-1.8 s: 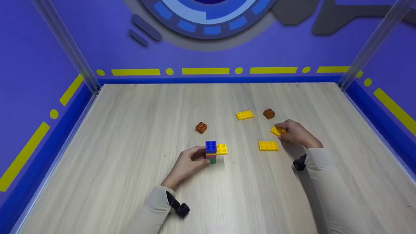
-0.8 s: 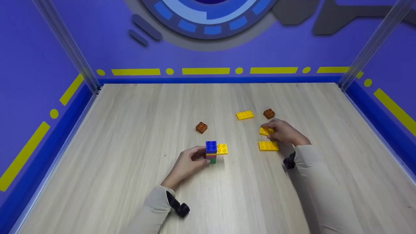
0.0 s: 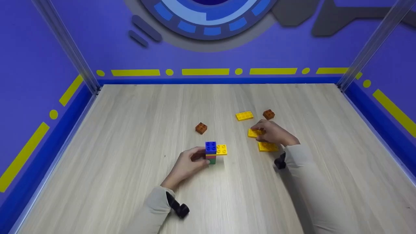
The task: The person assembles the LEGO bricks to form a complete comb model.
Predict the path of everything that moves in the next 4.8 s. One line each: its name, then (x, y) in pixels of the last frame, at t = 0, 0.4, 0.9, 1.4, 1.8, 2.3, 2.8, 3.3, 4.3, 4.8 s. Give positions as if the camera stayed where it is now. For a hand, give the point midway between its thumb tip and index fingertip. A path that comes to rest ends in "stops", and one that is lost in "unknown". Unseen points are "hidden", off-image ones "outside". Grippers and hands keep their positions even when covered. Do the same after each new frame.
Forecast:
yellow 2x4 LEGO plate: (257, 133) (252, 134) (243, 133) (235, 133) (232, 134) (225, 135) (220, 140) (217, 142) stops
right hand: (256, 137) (250, 137) (241, 137) (234, 137) (231, 138) (225, 139) (220, 144) (216, 146) stops

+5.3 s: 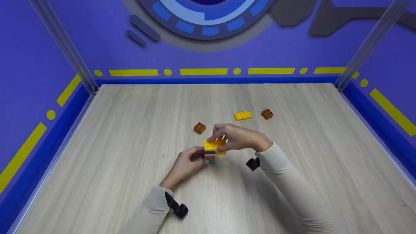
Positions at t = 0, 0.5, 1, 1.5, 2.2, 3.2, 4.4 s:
right hand: (214, 149) (215, 149) (215, 149) (215, 148) (230, 127) (264, 113) (263, 122)

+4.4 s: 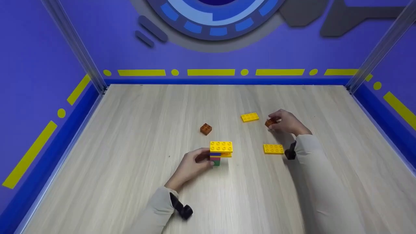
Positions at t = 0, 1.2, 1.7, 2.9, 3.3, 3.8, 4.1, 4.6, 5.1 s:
brown 2x2 LEGO brick: (270, 122) (262, 131) (254, 132) (236, 133) (229, 134) (222, 139) (218, 141) stops
right hand: (270, 124) (263, 132) (256, 133) (238, 136) (231, 137) (224, 142) (220, 144) (218, 147) (218, 147)

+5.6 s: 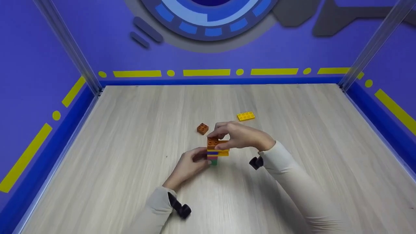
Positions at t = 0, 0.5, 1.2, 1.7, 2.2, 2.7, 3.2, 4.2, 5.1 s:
yellow 2x4 LEGO plate: (246, 116) (246, 116) (246, 116) (246, 116) (246, 116) (246, 116) (246, 116) (245, 117) (247, 126)
right hand: (214, 146) (214, 146) (215, 146) (217, 144) (228, 134) (237, 125) (244, 119) (246, 121) (247, 130)

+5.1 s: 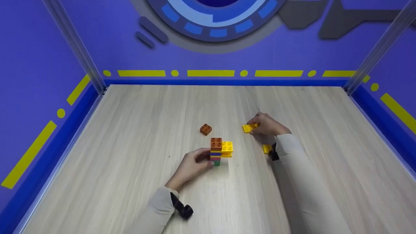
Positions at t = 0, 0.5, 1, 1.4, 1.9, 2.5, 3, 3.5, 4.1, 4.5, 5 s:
yellow 2x4 LEGO plate: (251, 127) (251, 130) (247, 131) (244, 131) (243, 129) (239, 130) (234, 131) (230, 131) (224, 138) (222, 140) (222, 141)
right hand: (251, 131) (250, 134) (246, 136) (243, 135) (242, 134) (237, 134) (233, 135) (228, 136) (222, 142) (220, 144) (221, 146)

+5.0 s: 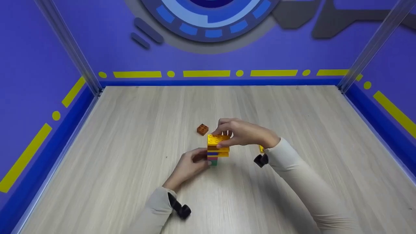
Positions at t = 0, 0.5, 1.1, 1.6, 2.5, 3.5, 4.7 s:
right hand: (217, 145) (217, 146) (217, 146) (217, 146) (217, 144) (218, 126) (207, 128)

